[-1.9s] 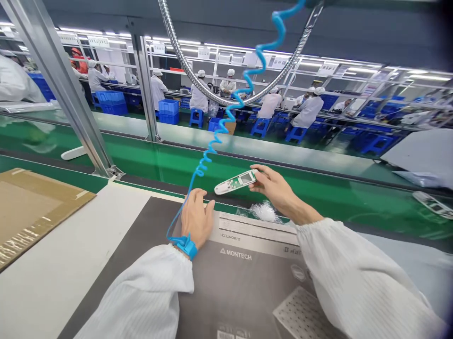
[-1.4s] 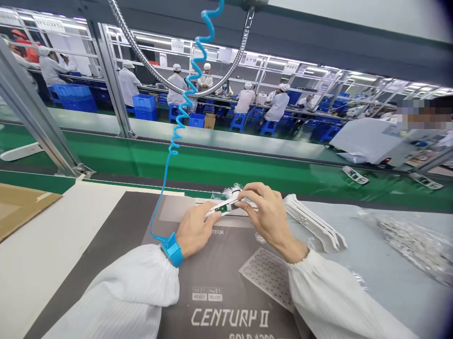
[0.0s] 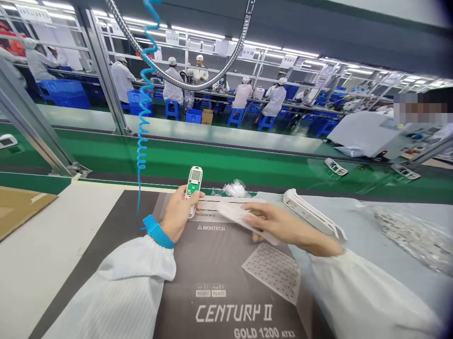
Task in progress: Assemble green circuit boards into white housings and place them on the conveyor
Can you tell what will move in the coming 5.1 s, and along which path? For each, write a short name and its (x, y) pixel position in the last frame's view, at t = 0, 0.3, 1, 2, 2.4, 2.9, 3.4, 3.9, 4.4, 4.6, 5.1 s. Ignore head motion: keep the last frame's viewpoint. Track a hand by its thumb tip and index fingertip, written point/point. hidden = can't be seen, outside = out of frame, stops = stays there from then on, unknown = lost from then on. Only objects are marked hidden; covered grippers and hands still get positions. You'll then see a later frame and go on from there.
white housing with green circuit board: (193, 189) (197, 182) (238, 191) (239, 199) (231, 199) (241, 185) (179, 154) (175, 154) stops
white plastic housing cover: (237, 215) (214, 205) (229, 199) (234, 204) (228, 203) (232, 187) (178, 154) stops
left hand: (202, 190)/(198, 190) (189, 180)/(193, 185) (213, 207)/(217, 195) (225, 213)/(215, 211) (228, 208)/(226, 196) (201, 194)/(201, 193) (151, 163)/(151, 159) (161, 181)/(154, 177) (188, 191)/(181, 180) stops
right hand: (246, 216)/(240, 211) (221, 220)/(216, 204) (231, 199)/(224, 203) (246, 184)/(232, 194) (227, 193)/(221, 196) (231, 190)/(224, 190) (227, 197)/(224, 194) (224, 206)/(224, 194) stops

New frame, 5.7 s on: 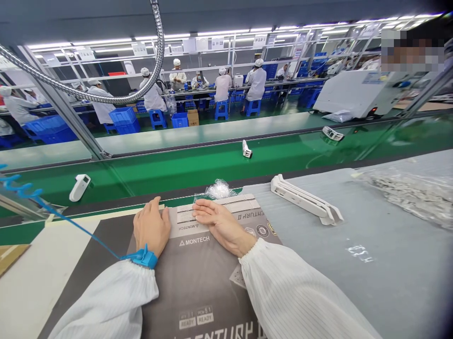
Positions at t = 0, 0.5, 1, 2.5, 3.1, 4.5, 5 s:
white housing with green circuit board: (246, 149) (246, 149) (246, 149) (246, 149) (246, 149) (191, 211) (155, 204)
left hand: (164, 208)/(160, 199) (164, 208)/(162, 202) (164, 208)/(161, 199) (162, 206)/(162, 200) (161, 208)/(164, 202) (186, 217)/(192, 213) (161, 208)/(165, 208)
right hand: (195, 219)/(198, 203) (196, 220)/(198, 203) (196, 219)/(198, 203) (196, 218)/(198, 203) (207, 171)/(204, 171) (209, 213)/(212, 217) (247, 186)/(248, 187)

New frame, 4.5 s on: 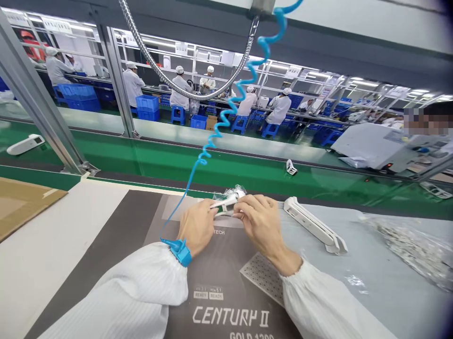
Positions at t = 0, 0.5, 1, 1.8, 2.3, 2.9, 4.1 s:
white housing with green circuit board: (226, 202) (190, 190) (192, 189) (195, 189) (205, 192) (218, 200) (227, 204)
white plastic housing cover: (313, 224) (313, 224) (305, 215) (306, 226) (248, 204) (243, 197) (233, 201)
left hand: (214, 208)/(216, 206) (191, 193)/(190, 195) unknown
right hand: (237, 209)/(237, 214) (267, 198)/(267, 199) (301, 224)/(301, 228) (297, 228)/(302, 231) (237, 196)/(231, 198) (229, 202)/(222, 202) (237, 194)/(226, 197)

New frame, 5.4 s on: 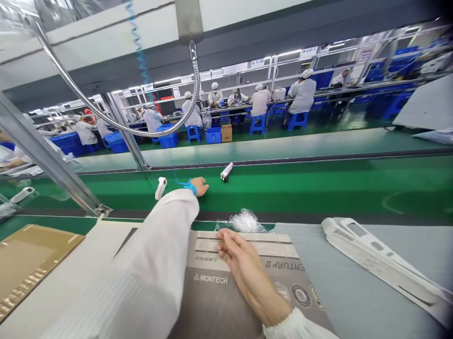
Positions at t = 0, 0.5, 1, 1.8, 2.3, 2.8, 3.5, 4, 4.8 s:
white housing with green circuit board: (226, 171) (227, 180) (198, 257) (169, 237) (162, 239) (156, 243) (201, 248) (203, 247) (212, 250)
white plastic housing cover: hidden hidden (392, 280) (392, 280) (380, 271) (408, 307) (210, 250) (209, 249) (218, 251)
left hand: (209, 183)/(205, 181) (218, 189)/(215, 184) (211, 238)/(213, 235) (186, 231)/(190, 228) (189, 227)/(190, 222) (190, 229)/(190, 222) (203, 250)/(207, 239) (201, 246)/(207, 236) (222, 256)/(216, 242)
right hand: (225, 231)/(221, 232) (233, 226)/(224, 230) (219, 240)/(229, 231) (241, 222)/(241, 227) (411, 280)/(444, 287) outside (223, 264)/(228, 233) (222, 252)/(225, 229) (236, 227)/(221, 233)

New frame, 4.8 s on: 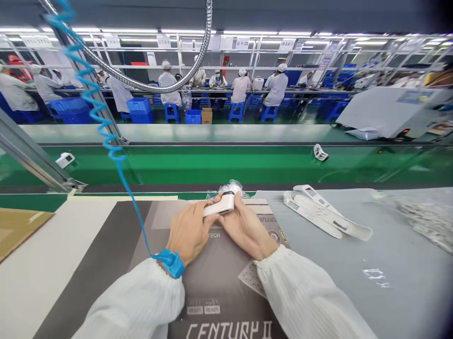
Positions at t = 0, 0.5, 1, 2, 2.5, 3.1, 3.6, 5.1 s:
white housing with green circuit board: (219, 204) (218, 209) (161, 166) (137, 165) stops
white plastic housing cover: (219, 208) (218, 212) (161, 166) (137, 165) stops
white plastic housing cover: hidden hidden hidden (342, 206) (325, 206) (345, 212) (347, 218) (343, 217)
left hand: (218, 215)/(210, 207) (218, 219)/(215, 201) (162, 175)/(159, 165) (181, 201)/(180, 197) stops
right hand: (233, 189)/(220, 196) (234, 189)/(224, 198) (225, 195)/(218, 197) (218, 204)/(217, 202) (315, 199)/(318, 198) (348, 212)/(347, 217) (350, 219)/(347, 214) (349, 222)/(343, 215)

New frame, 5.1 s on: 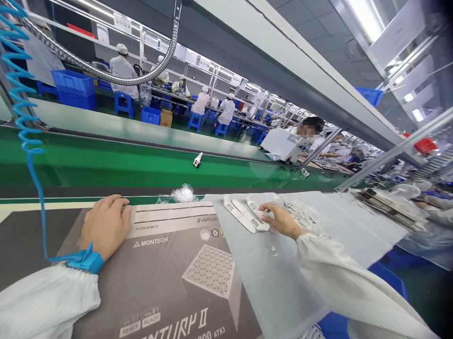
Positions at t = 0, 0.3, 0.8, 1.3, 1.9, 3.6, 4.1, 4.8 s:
white housing with green circuit board: (198, 159) (198, 159) (198, 159) (198, 159) (198, 159) hidden (164, 234) (140, 209)
right hand: (262, 216)/(259, 211) (262, 215)/(264, 212) (263, 214)/(259, 212) (227, 199)/(224, 197) (154, 223)/(147, 227) (182, 196)/(180, 190) (167, 206)/(164, 203) (164, 216)/(164, 221)

